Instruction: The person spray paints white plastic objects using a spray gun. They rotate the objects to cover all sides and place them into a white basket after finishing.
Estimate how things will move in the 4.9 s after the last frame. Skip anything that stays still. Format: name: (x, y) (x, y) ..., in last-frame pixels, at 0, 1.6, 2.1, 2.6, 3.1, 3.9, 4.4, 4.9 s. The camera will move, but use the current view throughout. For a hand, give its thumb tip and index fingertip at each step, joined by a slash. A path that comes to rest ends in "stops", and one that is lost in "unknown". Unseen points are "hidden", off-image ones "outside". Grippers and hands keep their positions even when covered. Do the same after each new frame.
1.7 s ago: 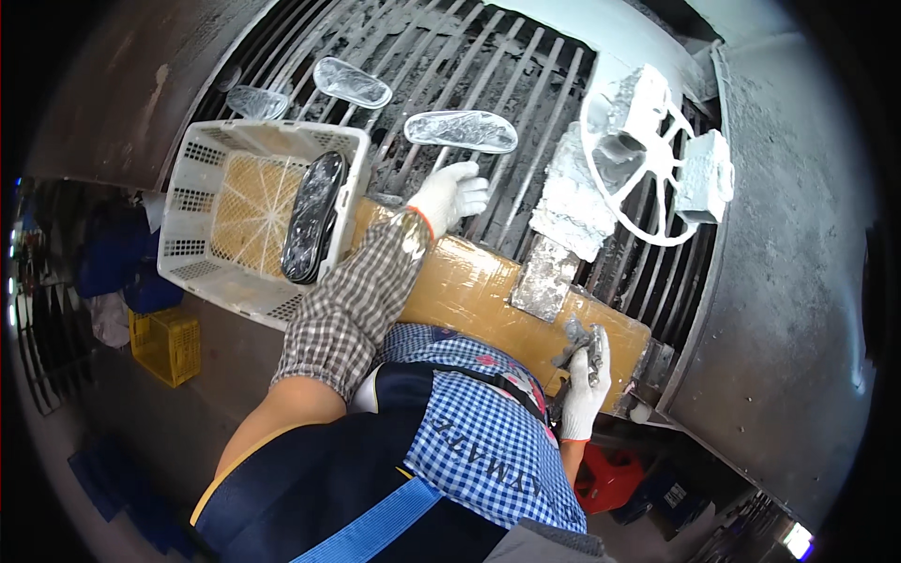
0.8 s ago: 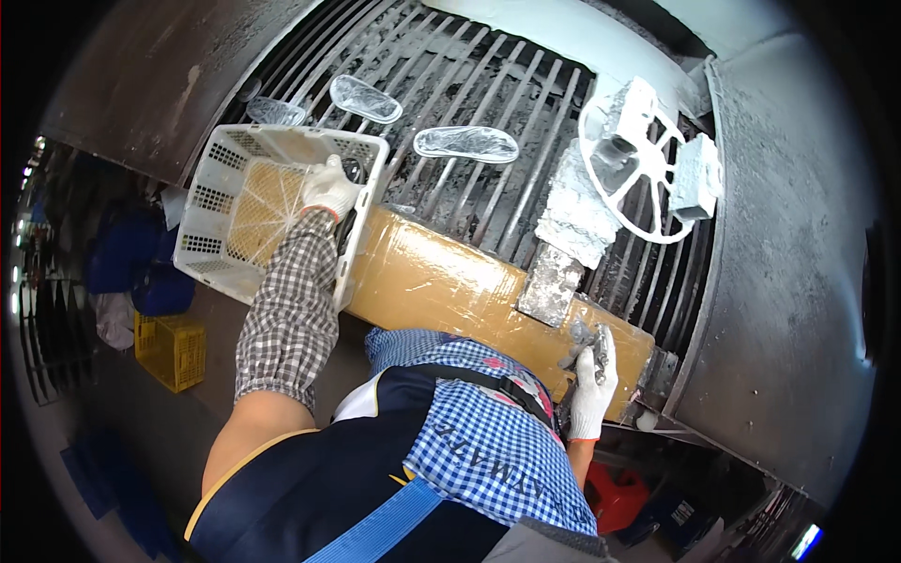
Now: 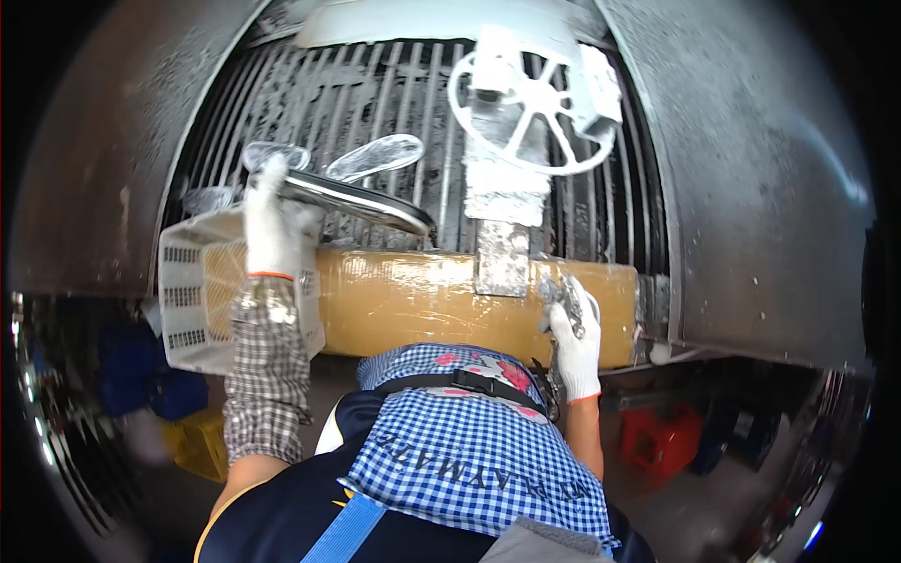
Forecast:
metal spray gun: (566, 301) (535, 294) (597, 306) (601, 312) (599, 313) (600, 310) (617, 228) (589, 120)
film-covered shoe sole: (352, 201) (572, 251) (590, 229) (603, 36) (585, 41) (573, 47) stops
left hand: (276, 157)/(290, 158) (484, 253)/(514, 230) (491, 214)/(490, 180) outside (496, 3)/outside (477, 20)/(464, 9) (483, 163)/(489, 157) (504, 166)/(518, 163)
right hand: (556, 307)/(568, 279) (522, 308)/(558, 252) (577, 311)/(617, 279) (584, 317)/(609, 292) (584, 319)/(607, 295) (585, 316)/(606, 289) (611, 241)/(626, 194) (576, 128)/(596, 75)

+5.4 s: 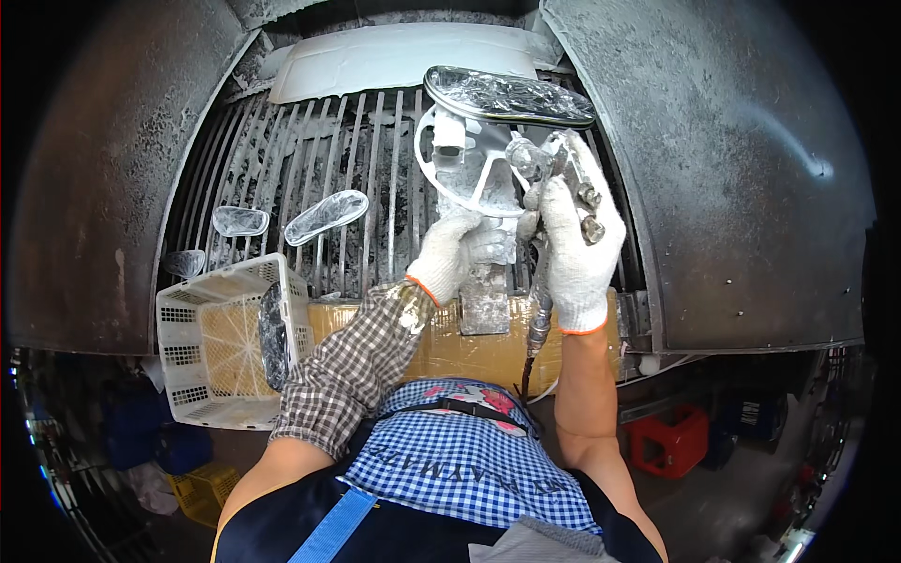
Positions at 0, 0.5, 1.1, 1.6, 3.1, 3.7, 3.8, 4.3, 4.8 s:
metal spray gun: (556, 176) (589, 186) (621, 197) (651, 210) (630, 232) (635, 208) (646, 203) (587, 214) (610, 194)
film-covered shoe sole: (510, 96) (510, 96) (515, 99) (520, 101) (529, 108) stops
left hand: (474, 214)/(489, 208) (471, 213)/(484, 205) (460, 210)/(474, 200) (445, 202)/(462, 195) (421, 193)/(441, 185) (391, 170)/(412, 171) (389, 166)/(409, 172) (407, 179)/(431, 182) (410, 180)/(440, 181)
right hand: (547, 186)/(564, 145) (581, 196)/(592, 160) (619, 202)/(631, 167) (650, 214)/(663, 184) (639, 242)/(639, 203) (633, 215)/(634, 182) (636, 211)/(637, 179) (591, 225)/(596, 177) (602, 201)/(613, 168)

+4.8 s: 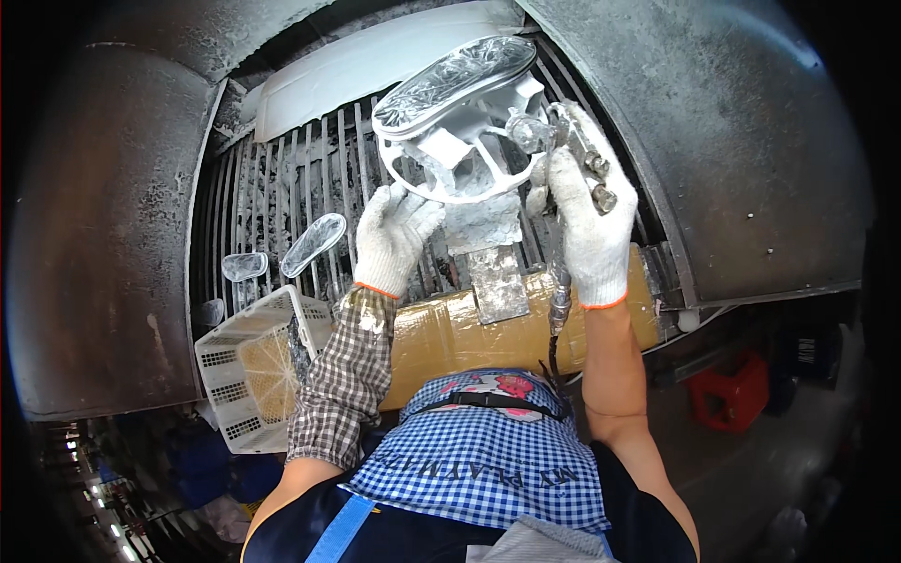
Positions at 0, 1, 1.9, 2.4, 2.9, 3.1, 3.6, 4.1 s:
metal spray gun: (563, 145) (562, 145) (606, 144) (637, 159) (654, 174) (643, 180) (623, 182) (606, 173)
left hand: (379, 188)/(414, 179) (365, 188)/(389, 184) (433, 194)/(462, 186) (406, 195)/(433, 185) (373, 192)/(396, 186) (387, 197)/(405, 196) (417, 200)/(442, 192) (390, 197)/(413, 191)
right hand: (550, 155)/(561, 116) (550, 163)/(561, 121) (602, 153)/(608, 114) (641, 165)/(647, 124) (656, 193)/(660, 146) (650, 199)/(649, 153) (635, 196)/(634, 146) (612, 191)/(605, 144)

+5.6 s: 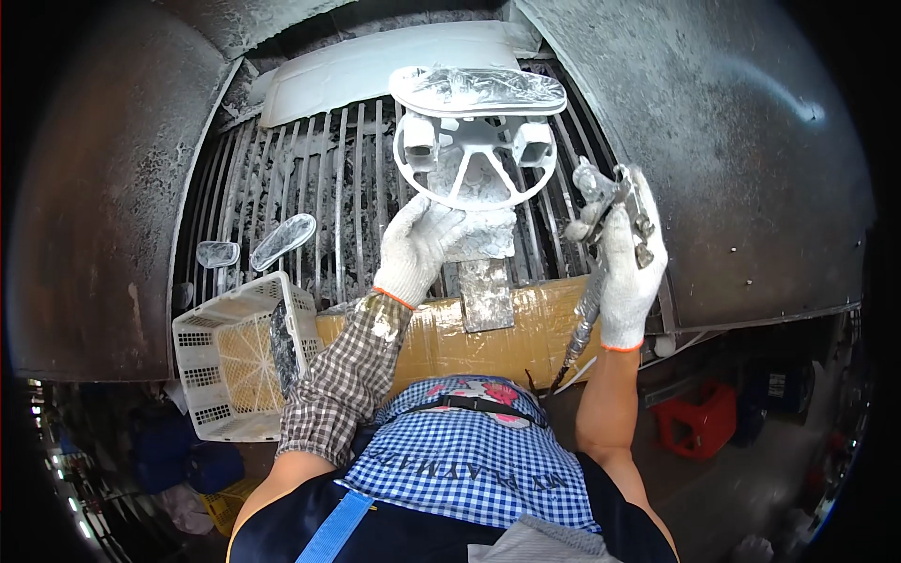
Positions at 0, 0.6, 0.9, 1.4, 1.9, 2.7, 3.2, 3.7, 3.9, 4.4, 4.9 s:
metal spray gun: (617, 200) (609, 271) (589, 297) (569, 320) (557, 322) (545, 314) (547, 319) (548, 322) (552, 324) (562, 332) (568, 340)
film-covered shoe sole: (477, 91) (478, 90) (473, 91) (370, 111) (367, 254) (344, 247) stops
film-covered shoe sole: (283, 349) (283, 349) (283, 349) (283, 349) (283, 349) (283, 349) (303, 337) (289, 344) (252, 333) (390, 278) (457, 290)
left hand: (417, 199)/(440, 191) (454, 153)/(456, 146) (477, 103)/(475, 100) (394, 140)/(378, 117) (362, 255)/(360, 251) (266, 282)/(264, 277) (305, 312)/(278, 299) (286, 318)/(257, 292) (225, 305)/(200, 289) (341, 252)/(354, 253) (420, 287)/(423, 280)
right hand: (614, 208)/(623, 171) (594, 282)/(616, 249) (575, 305)/(599, 271) (561, 331)/(576, 300) (545, 331)/(558, 300) (537, 326)/(547, 294) (535, 331)/(549, 297) (536, 332)/(553, 296) (539, 334)/(555, 301) (547, 340)/(566, 310) (554, 346)/(573, 318)

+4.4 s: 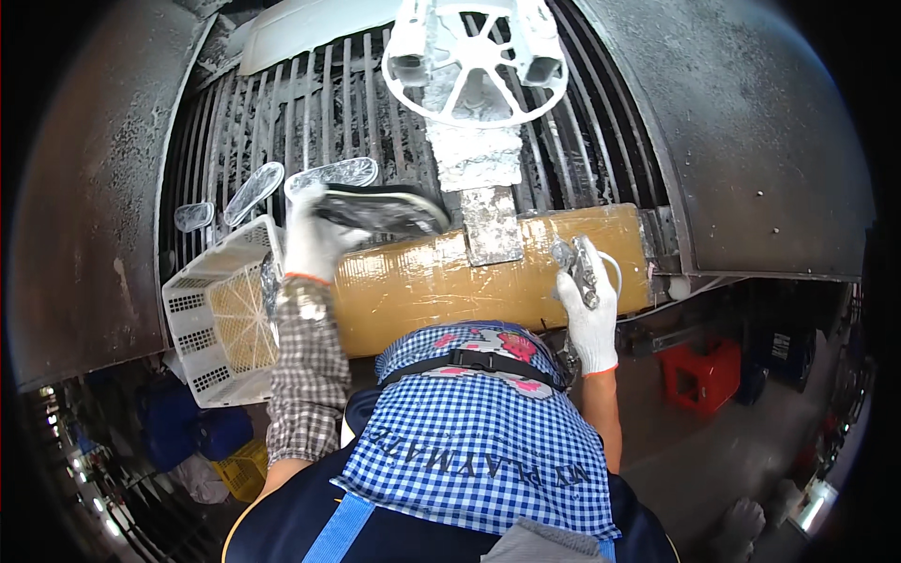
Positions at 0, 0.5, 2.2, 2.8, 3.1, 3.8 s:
metal spray gun: (579, 267) (584, 277) (595, 259) stops
film-covered shoe sole: (377, 210) (456, 221) (542, 109) outside outside outside
left hand: (319, 186)/(336, 186) (413, 220)/(417, 213) (424, 111)/(400, 73) outside outside outside
right hand: (562, 277)/(581, 243) (570, 284)/(589, 252) (575, 273)/(603, 231) (575, 269)/(595, 239) stops

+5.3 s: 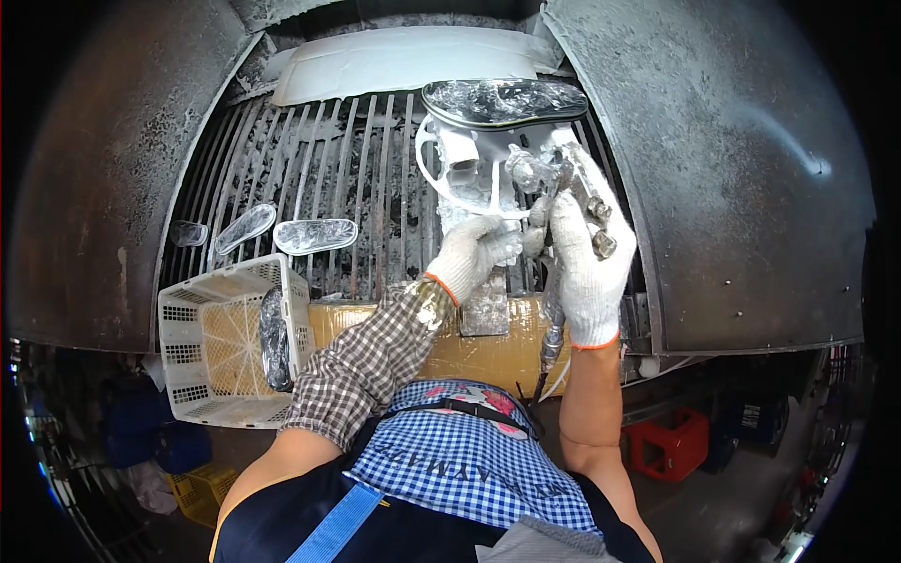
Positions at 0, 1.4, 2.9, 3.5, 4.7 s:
metal spray gun: (560, 180) (616, 189) (661, 242) (648, 240) (610, 203)
white spoked turntable wheel: (493, 152) (499, 150) (509, 154) stops
film-covered shoe sole: (505, 101) (517, 102) (543, 114) (539, 113) (530, 114)
left hand: (492, 215)/(504, 212) (477, 216)/(489, 212) (446, 217)/(460, 214) (437, 202)/(456, 194) (386, 170)/(407, 167)
right hand: (552, 202)/(567, 158) (612, 201)/(620, 167) (660, 253)/(666, 218) (645, 255)/(648, 217) (603, 212)/(611, 180)

